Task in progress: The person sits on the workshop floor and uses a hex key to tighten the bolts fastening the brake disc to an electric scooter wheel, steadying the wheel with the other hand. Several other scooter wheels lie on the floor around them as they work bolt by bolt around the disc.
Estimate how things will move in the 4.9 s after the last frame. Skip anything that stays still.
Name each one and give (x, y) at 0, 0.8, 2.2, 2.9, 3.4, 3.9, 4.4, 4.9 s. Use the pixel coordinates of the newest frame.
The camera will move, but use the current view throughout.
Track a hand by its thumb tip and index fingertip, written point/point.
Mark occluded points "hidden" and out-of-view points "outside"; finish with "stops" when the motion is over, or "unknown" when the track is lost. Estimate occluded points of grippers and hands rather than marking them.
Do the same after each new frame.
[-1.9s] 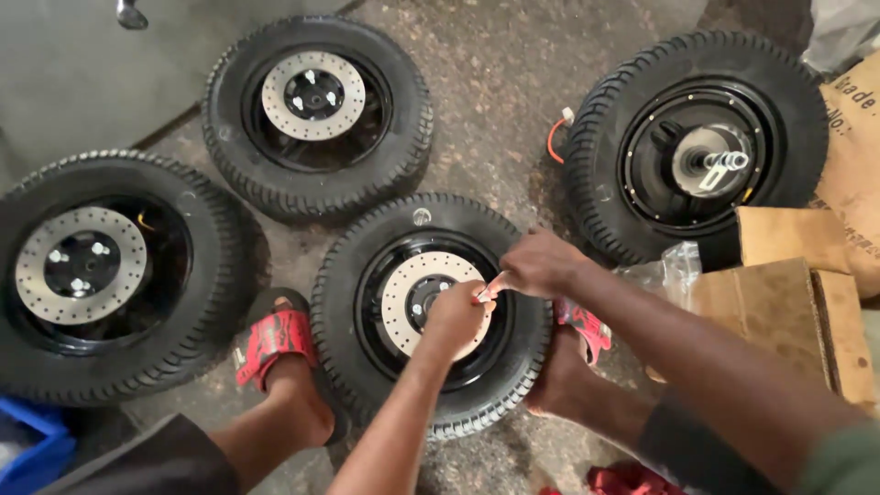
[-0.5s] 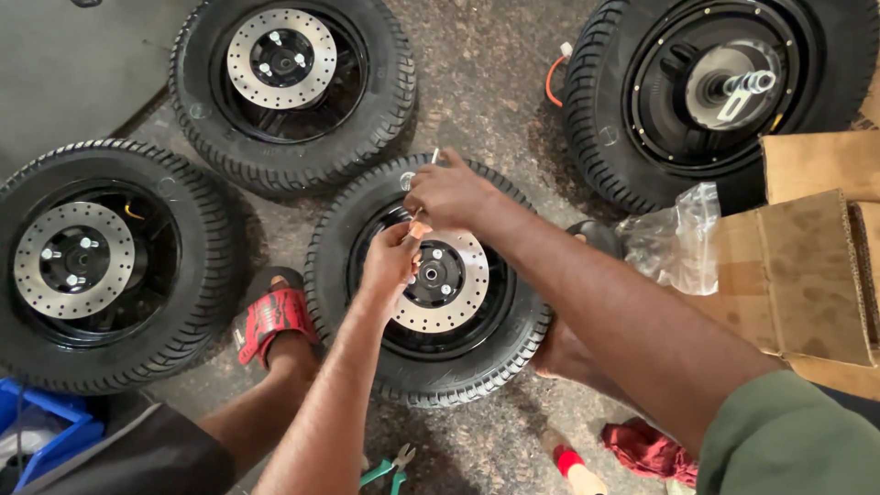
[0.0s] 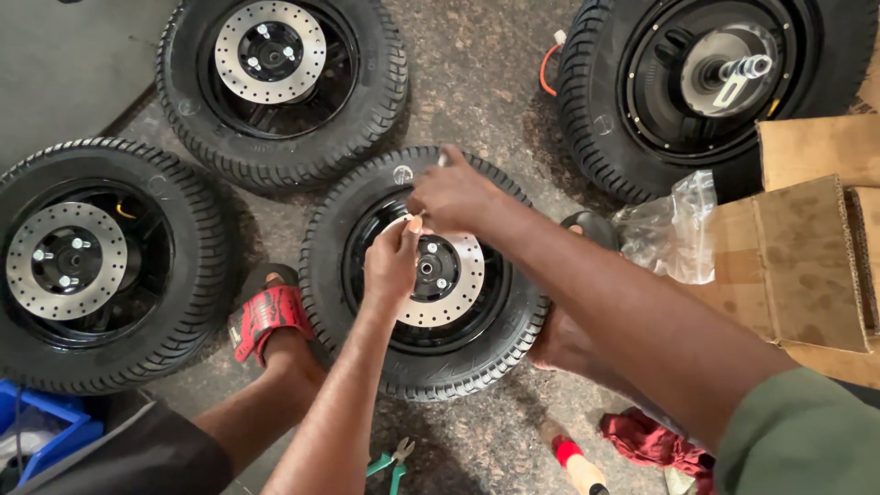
T-handle hex key with blue and red grip: (419, 213) (423, 221) (440, 243) (444, 233) (457, 201) outside (564, 236) (563, 294)
left hand: (415, 222)/(419, 229) (410, 227)/(417, 231) (422, 235)/(423, 235) (442, 246)/(433, 249) (441, 222)/(440, 233) (338, 6)/(347, 45) unknown
right hand: (420, 231)/(422, 220) (423, 238)/(436, 230) (440, 246)/(448, 240) (445, 238)/(451, 197) (513, 173)/(543, 131) (424, 235)/(413, 235) (553, 192)/(557, 287) (559, 284)/(575, 293)

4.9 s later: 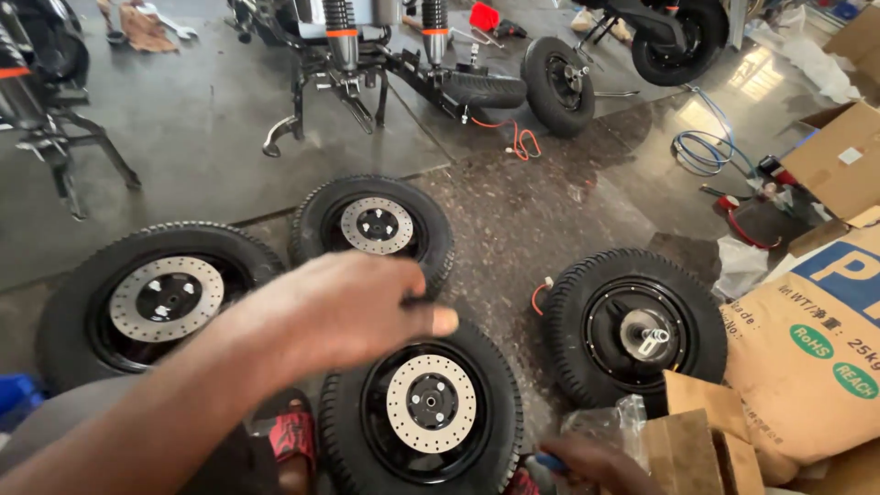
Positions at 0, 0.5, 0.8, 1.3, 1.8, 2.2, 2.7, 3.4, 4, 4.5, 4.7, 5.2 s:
T-handle hex key with blue and red grip: (550, 463) (420, 347) (351, 276) (357, 221) (381, 209) (408, 181) (384, 203) (356, 194) (344, 172) (304, 189) (290, 194) (261, 207)
scooter wheel with brake disc: (424, 412) (424, 412) (424, 412) (449, 393) (446, 421) (423, 492) (408, 466) (470, 387) (507, 280) (557, 270) (562, 280) (555, 276)
left hand: (453, 325)/(411, 299) (439, 316)/(431, 359) (376, 241)/(389, 285) (372, 218)/(389, 265) (396, 205)/(403, 260) (411, 205)/(445, 282) (399, 196)/(422, 264) (371, 184)/(402, 245) (350, 172)/(386, 230) unknown
right hand: (549, 452)/(559, 467) (441, 434)/(427, 412) (483, 333)/(483, 333) (465, 311)/(471, 313) (479, 329)/(486, 327) (467, 399)/(496, 348) (497, 442)/(504, 410) (535, 349)/(565, 330) (539, 254)/(597, 238) (621, 222)/(633, 234) (634, 237)/(638, 245) (562, 212)/(572, 199)

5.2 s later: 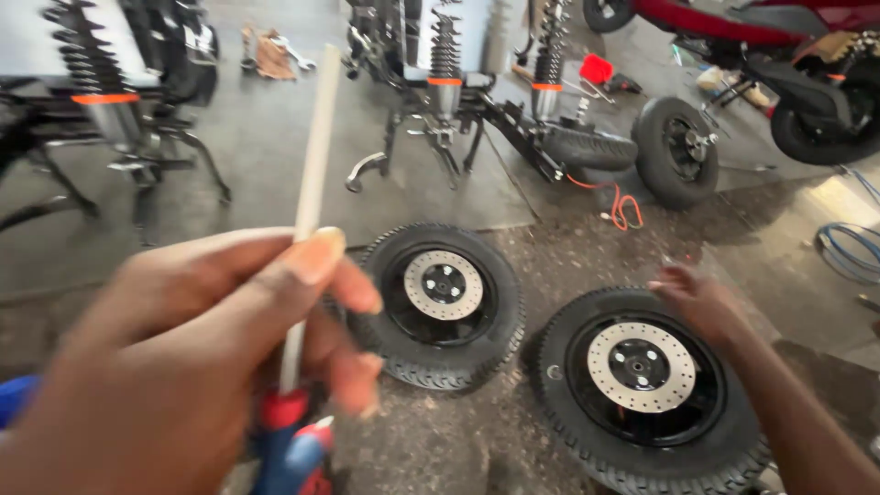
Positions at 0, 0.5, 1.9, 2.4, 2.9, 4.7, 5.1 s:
T-handle hex key with blue and red grip: (298, 302) (437, 414) (276, 257) (377, 310) (494, 405) hidden hidden
scooter wheel with brake disc: (435, 302) (435, 302) (445, 332) (444, 403) outside outside outside
left hand: (306, 260)/(332, 300) (452, 365)/(475, 406) (289, 284)/(319, 329) (417, 280)/(446, 365) (537, 371)/(532, 418) outside/(471, 469) outside/(495, 493)
right hand: (655, 290)/(667, 274) outside/(420, 440) (417, 420)/(435, 375) unknown

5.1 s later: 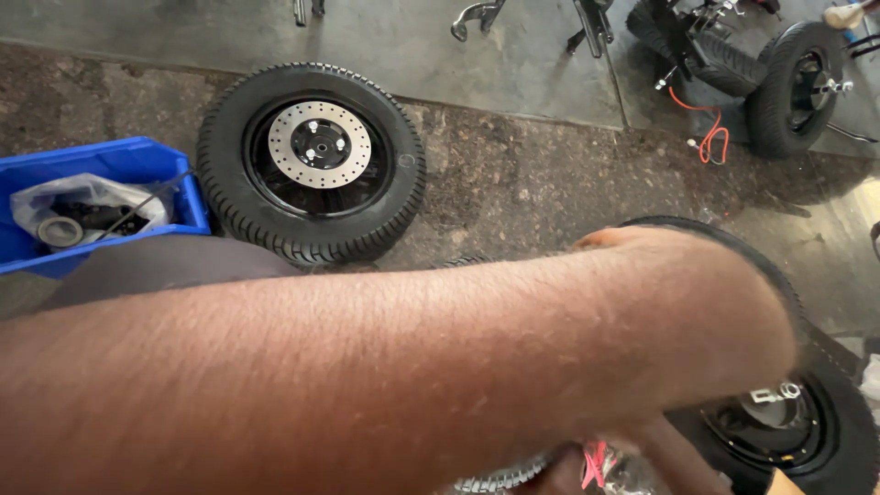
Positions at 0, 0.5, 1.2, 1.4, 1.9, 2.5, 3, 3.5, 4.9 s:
T-handle hex key with blue and red grip: hidden (552, 360) (570, 394) (555, 386) (573, 386) (567, 397) (572, 382) (574, 373) (578, 388)
left hand: (601, 337)/(592, 315) (564, 323)/(566, 304) (571, 374)/(576, 364) (574, 385)/(574, 373) (570, 393)/(576, 380) (571, 396)/(577, 382) (566, 394)/(576, 382) (573, 392)/(579, 372) (591, 400)/(587, 388)
right hand: (586, 437)/(578, 447) (589, 338)/(579, 350) (574, 406)/(577, 354) (562, 405)/(574, 368) (591, 406)/(589, 345) (576, 424)/(590, 360) (591, 353)/(602, 385) (575, 378)/(596, 391) (584, 415)/(599, 393)

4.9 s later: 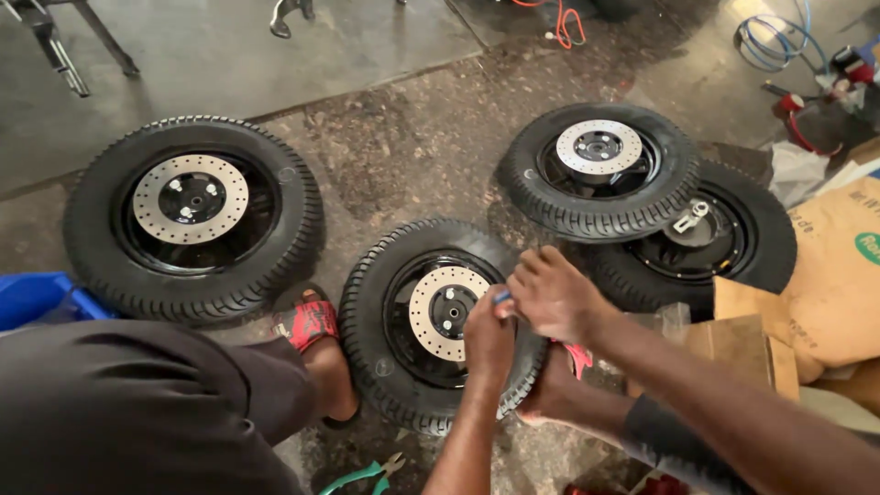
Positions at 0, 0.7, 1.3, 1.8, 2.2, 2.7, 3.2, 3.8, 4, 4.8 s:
T-handle hex key with blue and red grip: (496, 298) (504, 316) (511, 301) (505, 307) (508, 311) (513, 296) (504, 303) (489, 304) (505, 297) (499, 319)
right hand: (507, 319)/(514, 295) (520, 332)/(508, 297) (532, 316)/(504, 264) (500, 279)/(520, 301) (526, 318)/(516, 289) (517, 302)/(521, 267) (503, 282)/(518, 306) (503, 317)/(511, 296) (504, 266)/(523, 293) (507, 304)/(513, 312)

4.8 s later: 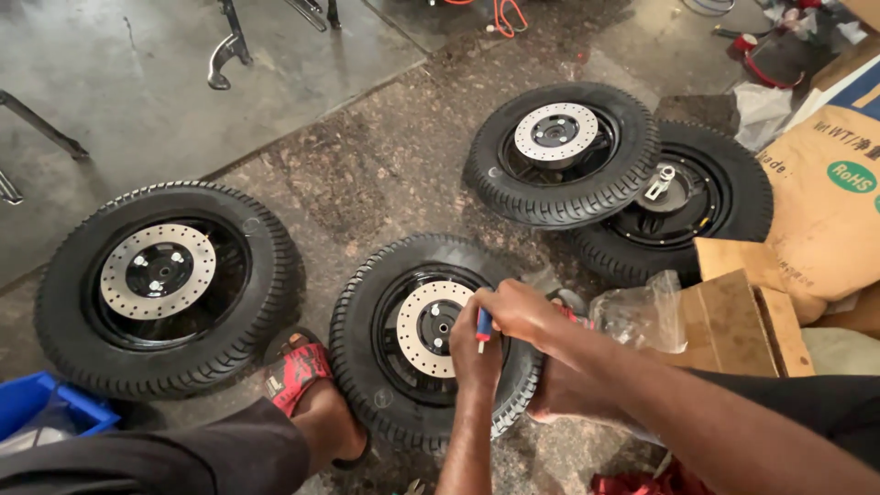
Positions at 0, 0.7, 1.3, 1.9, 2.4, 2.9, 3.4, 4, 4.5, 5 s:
T-handle hex key with blue and red grip: (481, 325) (486, 298) (481, 311) (483, 313) (463, 310) (481, 311) (485, 316) (481, 319) (477, 322) (473, 324)
left hand: (494, 310)/(488, 293) (488, 309)/(487, 295) (493, 310)/(489, 301) (495, 314)/(490, 306) (489, 317)/(486, 299) (491, 310)/(486, 305) (492, 321)/(491, 311) (493, 312)/(488, 311) (501, 313)/(487, 305) (494, 314)/(480, 311)
right hand: (486, 307)/(496, 313) (477, 271)/(507, 300) (480, 312)/(503, 299) (481, 335)/(495, 297) (473, 331)/(483, 304) (500, 316)/(511, 312) (488, 309)/(482, 285) (501, 327)/(489, 293) (488, 341)/(481, 305) (479, 338)/(476, 308)

